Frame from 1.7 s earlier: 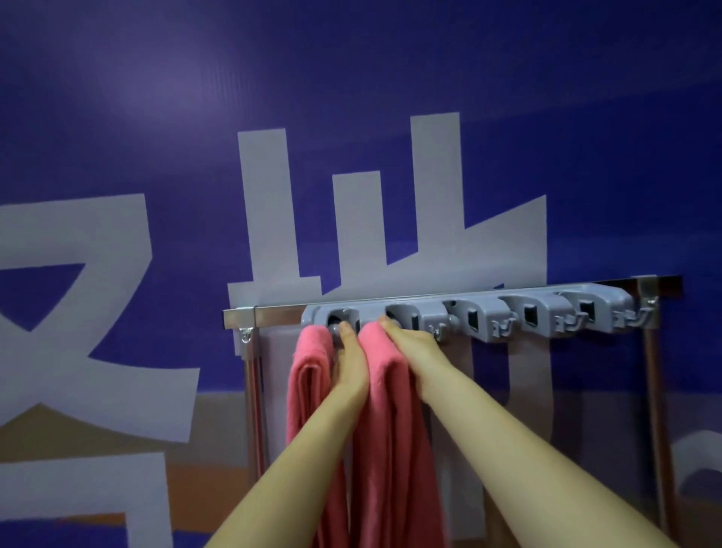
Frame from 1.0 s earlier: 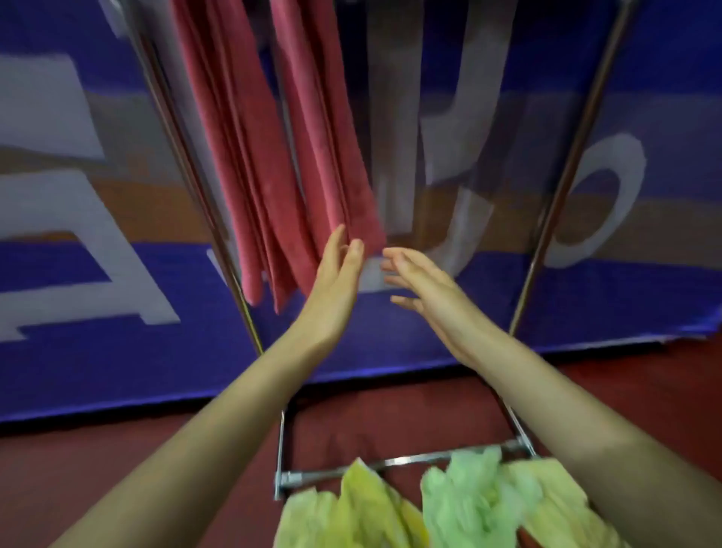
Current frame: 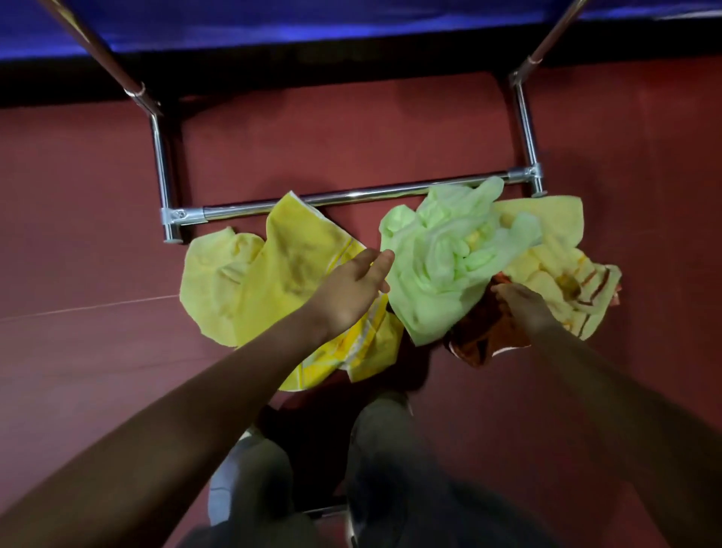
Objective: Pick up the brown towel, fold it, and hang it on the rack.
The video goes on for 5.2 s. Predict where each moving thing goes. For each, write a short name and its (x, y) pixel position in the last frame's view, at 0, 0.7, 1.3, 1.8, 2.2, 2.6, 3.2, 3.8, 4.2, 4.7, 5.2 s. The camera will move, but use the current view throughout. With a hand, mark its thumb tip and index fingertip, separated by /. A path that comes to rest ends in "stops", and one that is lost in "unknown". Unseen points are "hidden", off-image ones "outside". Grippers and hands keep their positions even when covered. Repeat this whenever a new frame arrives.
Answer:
brown towel with orange border: (487, 328) (487, 325) (514, 303) hidden hidden hidden hidden hidden hidden hidden hidden
left hand: (387, 247)/(395, 262) (397, 270)/(404, 289) (503, 313)/(469, 243) unknown
right hand: (495, 291)/(482, 295) (496, 314)/(492, 304) (634, 245)/(552, 210) unknown

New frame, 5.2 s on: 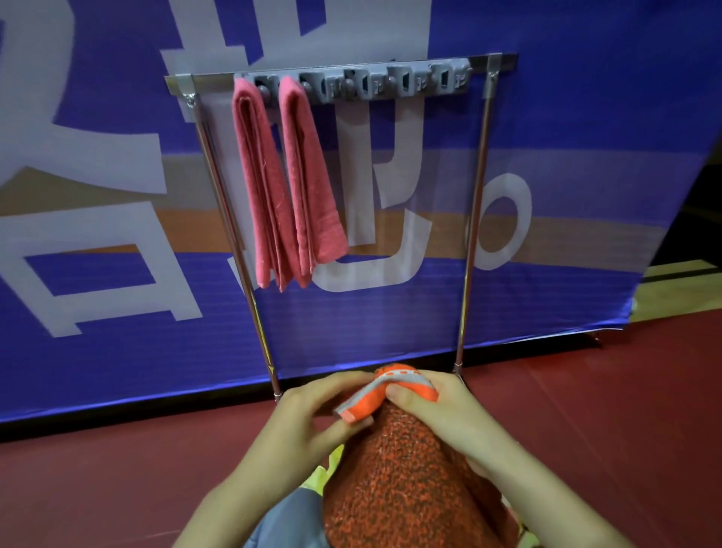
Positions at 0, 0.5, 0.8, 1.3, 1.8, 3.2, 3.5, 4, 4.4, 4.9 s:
brown towel with orange border: (404, 469) (404, 478) (381, 462) (307, 382) (328, 338) (367, 449) (356, 448) (362, 404) (359, 428) (343, 460)
left hand: (396, 440)/(399, 384) (373, 386)/(378, 379) (341, 327)/(347, 351) (194, 178)/(208, 206) (194, 175)/(206, 203) (357, 359)/(364, 378) (321, 354)/(323, 375) (268, 271)/(289, 285) (294, 307)/(300, 330) (300, 343)/(306, 366)
right hand: (380, 391)/(371, 384) (378, 403)/(369, 382) (390, 397)/(392, 405) (433, 346)/(462, 371) (442, 204)/(437, 189) (380, 341)/(366, 392) (405, 383)/(417, 394) (402, 260)/(413, 234) (409, 292)/(425, 292) (376, 359)/(397, 359)

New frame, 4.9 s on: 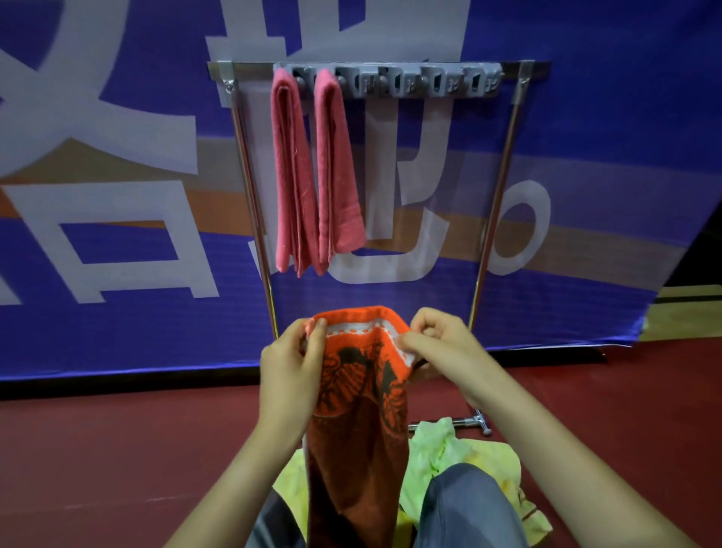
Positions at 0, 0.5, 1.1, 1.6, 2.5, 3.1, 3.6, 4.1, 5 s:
brown towel with orange border: (355, 429) (361, 434) (364, 438) (371, 441) (377, 438) (367, 432) (333, 361) (371, 415) (381, 384)
left hand: (323, 320)/(326, 342) (341, 319)/(349, 340) (360, 330)/(361, 349) (355, 328)/(378, 354) (375, 333)/(376, 347) (389, 335)/(375, 325) (298, 194)/(280, 205) (364, 326)/(368, 331) (382, 285)/(408, 308)
right hand: (392, 342)/(413, 342) (382, 329)/(401, 336) (363, 331)/(384, 337) (374, 322)/(364, 342) (388, 347)/(390, 340) (365, 358)/(363, 358) (369, 422)/(362, 411) (367, 365)/(358, 362) (400, 296)/(371, 305)

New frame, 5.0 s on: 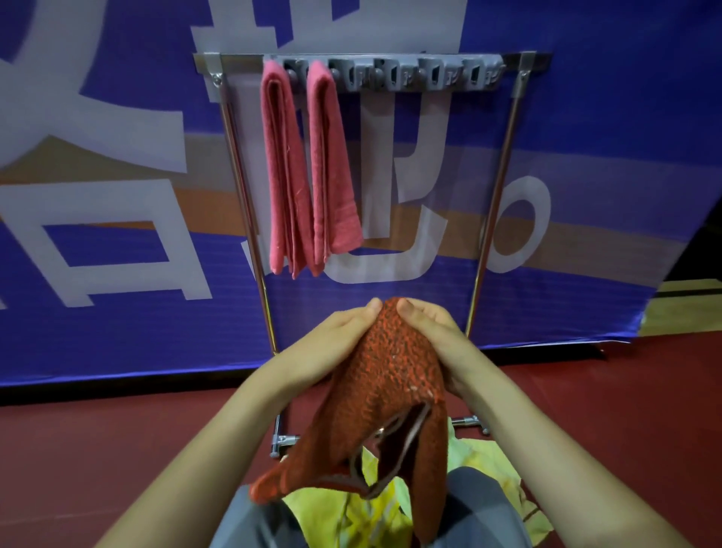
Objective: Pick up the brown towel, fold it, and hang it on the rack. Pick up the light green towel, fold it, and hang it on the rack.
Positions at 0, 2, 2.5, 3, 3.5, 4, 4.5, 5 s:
brown towel with orange border: (381, 395) hidden hidden (376, 167) stops
light green towel: (453, 450) (453, 450) (453, 450) (453, 450) (453, 450) (422, 460) (396, 416) (388, 367)

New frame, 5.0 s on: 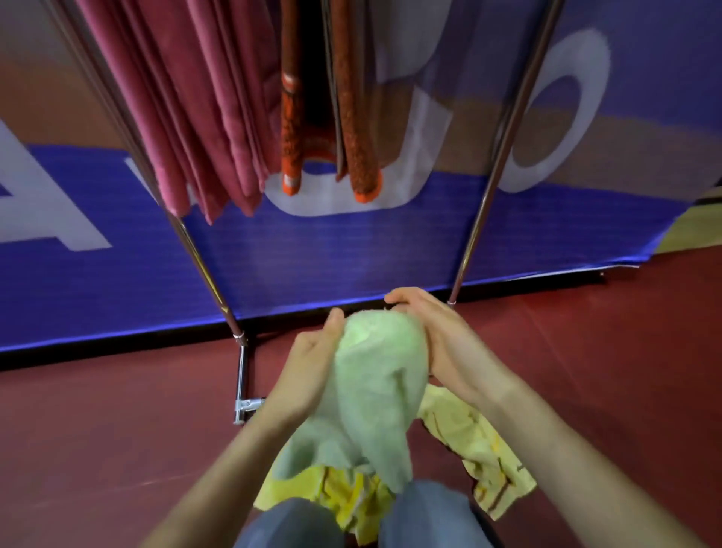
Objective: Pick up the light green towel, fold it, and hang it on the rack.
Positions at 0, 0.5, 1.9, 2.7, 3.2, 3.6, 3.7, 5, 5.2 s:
light green towel: (367, 395) (300, 417) (388, 496) outside outside (287, 533) (273, 532) outside outside
left hand: (341, 303)/(360, 360) (199, 213)/(273, 264) (312, 511)/(315, 403) outside (249, 347)/(237, 400) outside outside outside outside
right hand: (402, 294)/(386, 309) (349, 467)/(353, 463) (486, 400)/(474, 380) outside (425, 492)/(437, 489) (461, 451)/(510, 485) (468, 441)/(502, 476) (363, 521)/outside (359, 524)/outside

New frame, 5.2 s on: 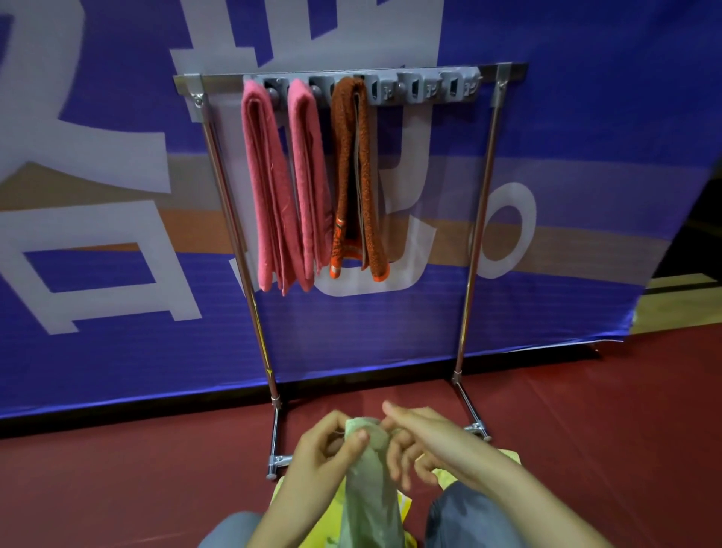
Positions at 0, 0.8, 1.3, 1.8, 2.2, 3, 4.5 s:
light green towel: (369, 488) (364, 432) (370, 395) (368, 417) (377, 462) (373, 470) (314, 385)
left hand: (374, 440)/(357, 445) (303, 374)/(285, 393) (284, 302)/(283, 322) (289, 311)/(287, 335) (352, 357)/(343, 378) (349, 385)/(361, 394) (249, 227)/(243, 245)
right hand: (376, 397)/(366, 432) (411, 345)/(429, 348) (423, 276)/(445, 277) (418, 294)/(440, 302) (384, 357)/(404, 364) (383, 389)/(384, 356) (381, 463)/(381, 464)

